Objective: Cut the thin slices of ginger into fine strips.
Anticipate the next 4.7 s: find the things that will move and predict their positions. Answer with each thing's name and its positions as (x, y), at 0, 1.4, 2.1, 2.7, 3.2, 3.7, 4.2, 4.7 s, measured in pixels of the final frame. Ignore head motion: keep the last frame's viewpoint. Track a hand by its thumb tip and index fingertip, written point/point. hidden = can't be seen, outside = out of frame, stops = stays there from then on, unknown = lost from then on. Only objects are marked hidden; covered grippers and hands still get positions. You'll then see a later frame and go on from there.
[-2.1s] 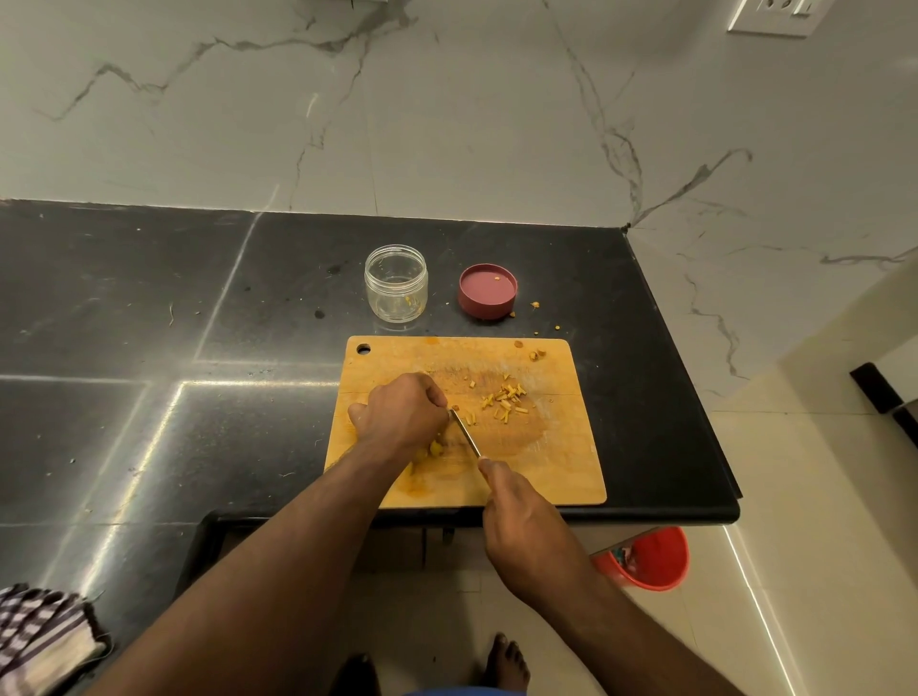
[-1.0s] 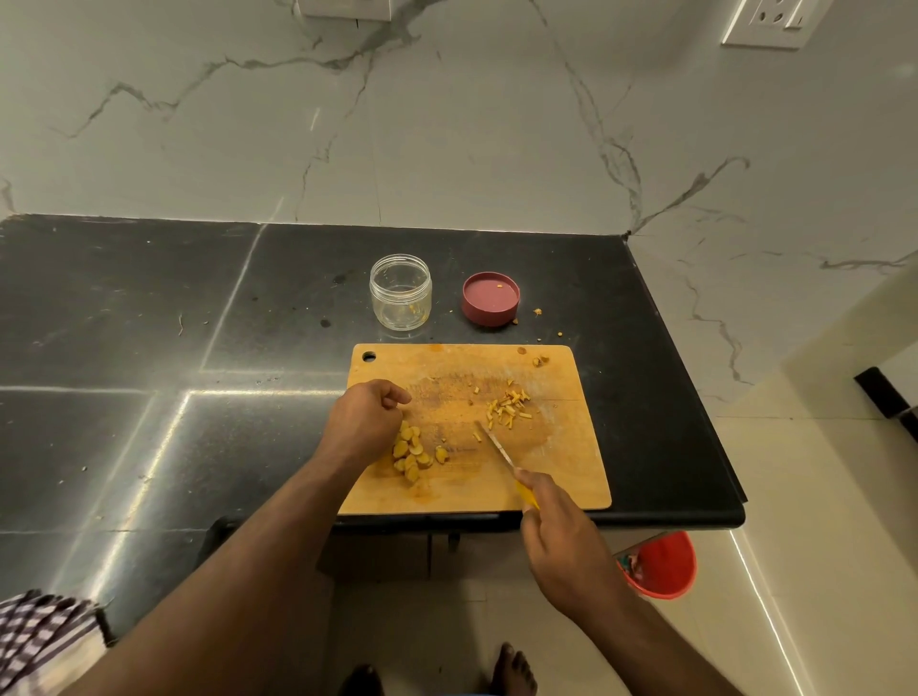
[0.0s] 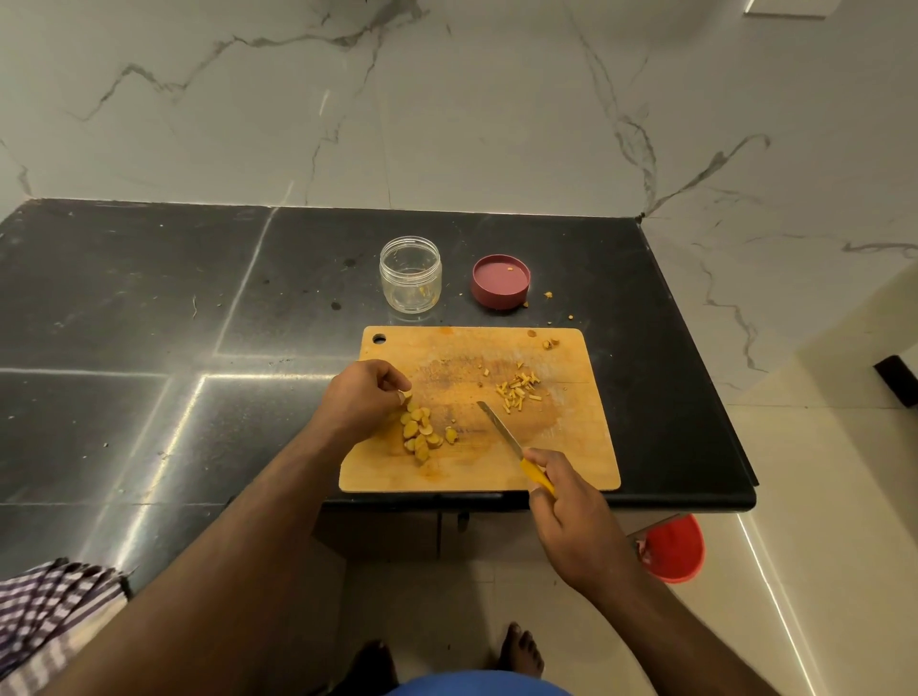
small knife with yellow handle: (518, 449) (515, 442) (499, 432) (492, 439) (486, 430) (495, 433) (485, 435) (483, 429)
thin ginger slice: (404, 396) (465, 401) stops
left hand: (398, 390)/(408, 388) (458, 393)/(470, 387) (457, 401)/(462, 393) (454, 402)/(461, 400) (456, 403)/(460, 397) (452, 401)/(457, 392) (455, 403)/(457, 405) (448, 400)/(456, 402)
right hand: (533, 484)/(520, 449) (528, 474)/(516, 441) (510, 465)/(499, 427) (506, 480)/(495, 437) (497, 460)/(487, 422) (505, 471)/(495, 431) (496, 475)/(485, 435) (493, 463)/(483, 423)

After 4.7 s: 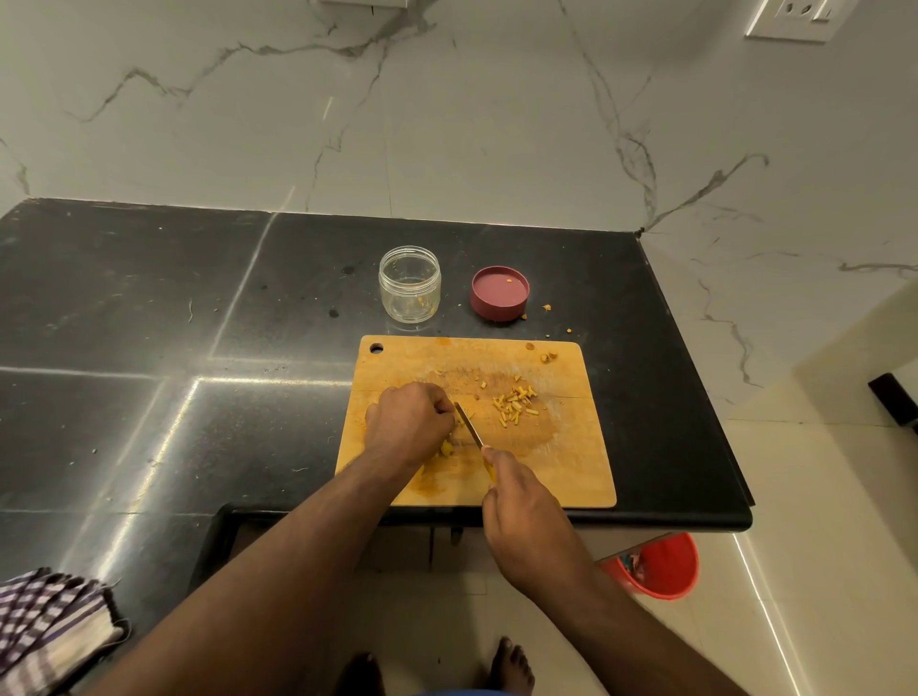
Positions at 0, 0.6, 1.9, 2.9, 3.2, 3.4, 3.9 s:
left hand: (444, 413)/(452, 415) (448, 412)/(450, 414) (445, 411)/(448, 416) (443, 414)/(441, 415) (446, 413)/(433, 408) (452, 414)/(434, 407) (420, 400)/(425, 399)
right hand: (489, 479)/(479, 438) (495, 487)/(487, 444) (487, 492)/(476, 451) (496, 498)/(486, 454) (486, 481)/(473, 440) (489, 487)/(477, 445) (497, 488)/(485, 446)

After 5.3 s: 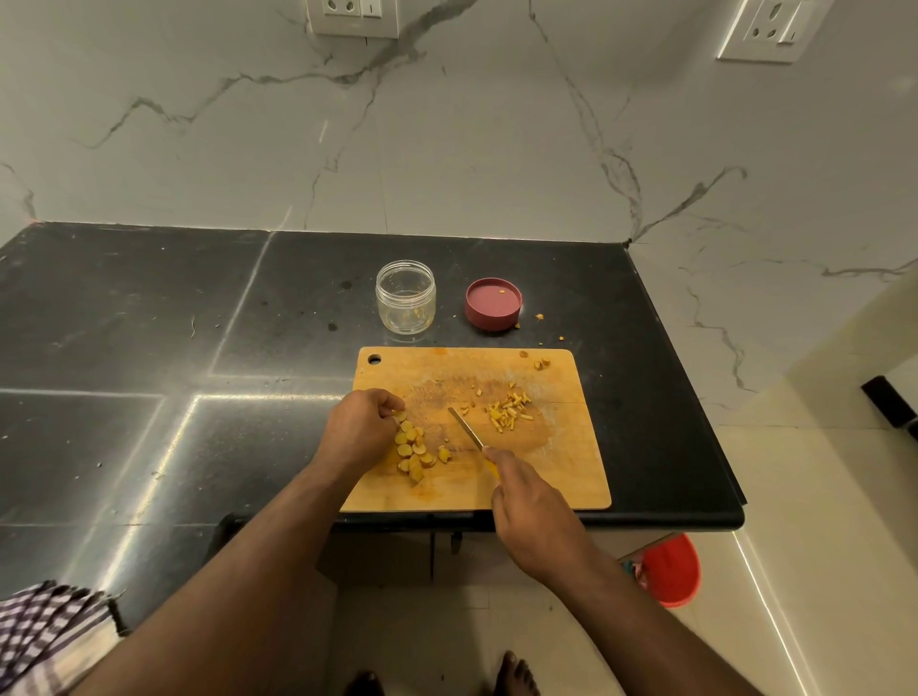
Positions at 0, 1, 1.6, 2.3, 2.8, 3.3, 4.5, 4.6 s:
small knife with yellow handle: (479, 443) (487, 461) (506, 455) (491, 449) (489, 457) (484, 448) (493, 459) (489, 453)
thin ginger slice: hidden (399, 415) (463, 419) (464, 423) stops
left hand: (385, 412)/(397, 397) (392, 411)/(395, 407) (449, 406)/(457, 397) (459, 416)/(458, 412) (459, 414)/(457, 421) stops
right hand: (497, 481)/(486, 442) (502, 494)/(490, 458) (518, 487)/(507, 451) (501, 480)/(492, 442) (496, 499)/(488, 455) (493, 482)/(483, 443) (501, 497)/(493, 454) (498, 488)/(491, 446)

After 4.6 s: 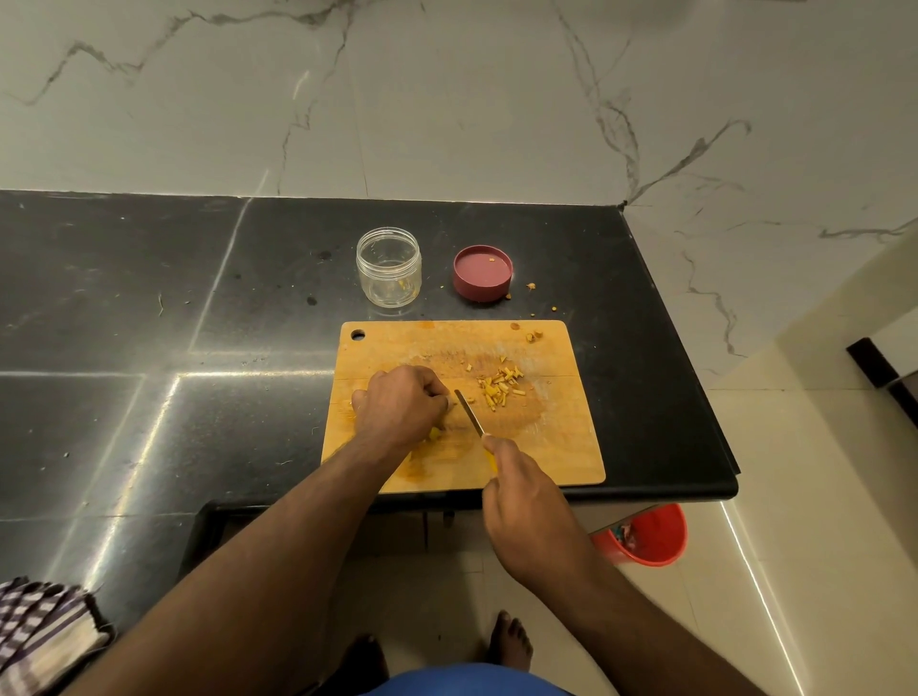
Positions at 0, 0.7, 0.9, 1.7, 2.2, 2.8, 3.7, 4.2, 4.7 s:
small knife with yellow handle: (480, 432) (482, 436) (474, 429) (470, 427) (480, 433) (477, 443) (494, 446) (494, 438) (480, 443)
left hand: (444, 394)/(446, 397) (441, 396)/(442, 400) (439, 398)/(444, 400) (440, 395)/(443, 400) (438, 394)/(442, 400) (441, 400)/(440, 404) (381, 386)/(397, 377) (408, 422)/(398, 422) (401, 433)/(394, 425)
right hand: (490, 469)/(482, 425) (490, 475)/(481, 430) (482, 466)/(473, 423) (479, 461)/(469, 419) (492, 470)/(482, 428) (489, 481)/(479, 439) (514, 486)/(504, 443) (509, 476)/(496, 436) (494, 475)/(481, 438)

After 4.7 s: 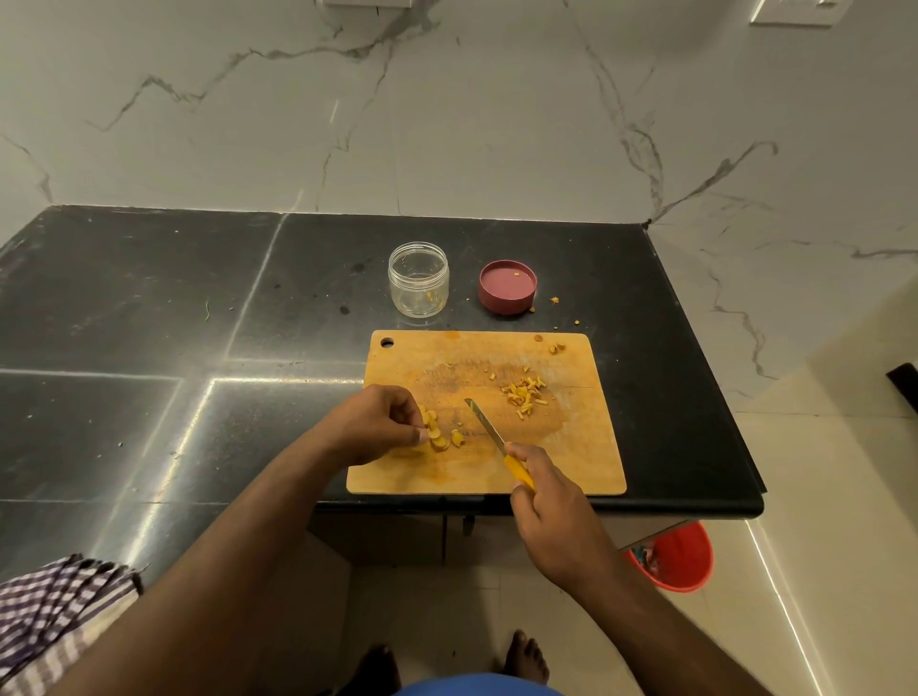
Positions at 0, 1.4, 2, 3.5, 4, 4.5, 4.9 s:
small knife with yellow handle: (502, 448) (522, 442) (529, 431) (538, 435) (528, 436) (513, 435) (498, 433)
thin ginger slice: (425, 433) (468, 407) hidden (469, 405) stops
left hand: (426, 436)/(420, 427) (465, 404)/(478, 394) (496, 397)/(504, 378) (468, 362)/(483, 356) (459, 402)/(469, 393) (462, 400)/(469, 391) (467, 404)/(470, 402)
right hand: (515, 480)/(503, 443) (536, 474)/(524, 439) (539, 462)/(529, 430) (547, 466)/(538, 433) (542, 468)/(529, 434) (524, 465)/(515, 427) (509, 464)/(499, 424)

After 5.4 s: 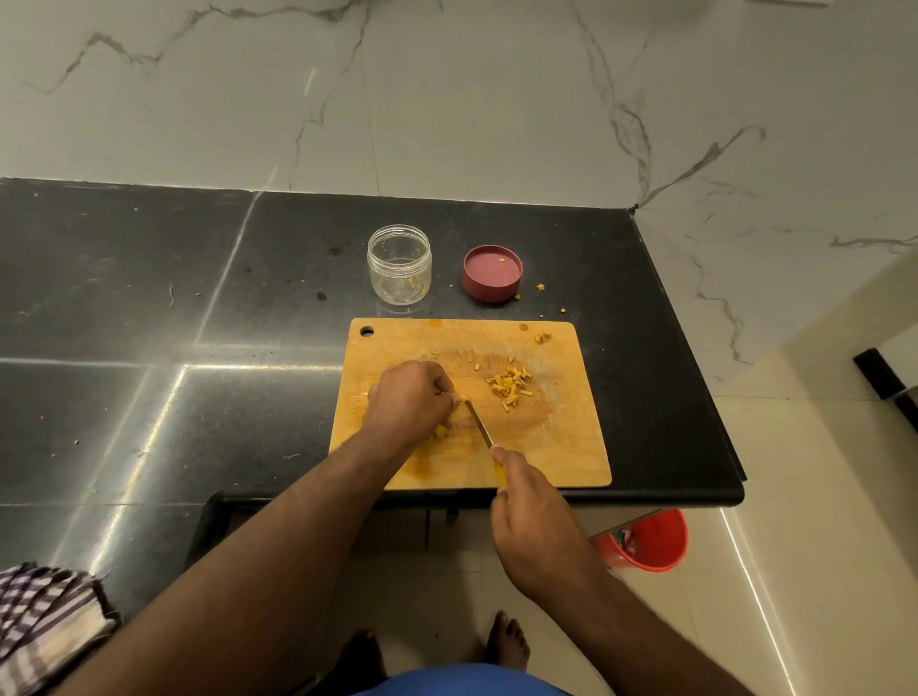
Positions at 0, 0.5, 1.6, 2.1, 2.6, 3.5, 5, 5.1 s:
small knife with yellow handle: (489, 442) (477, 425) (484, 443) (472, 425) (482, 435) stops
right hand: (498, 478)/(492, 431) (485, 461)/(476, 417) (491, 484)/(482, 439) (479, 461)/(471, 416) (488, 475)/(479, 431) (483, 468)/(473, 424) (494, 478)/(483, 433) (489, 473)/(478, 429)

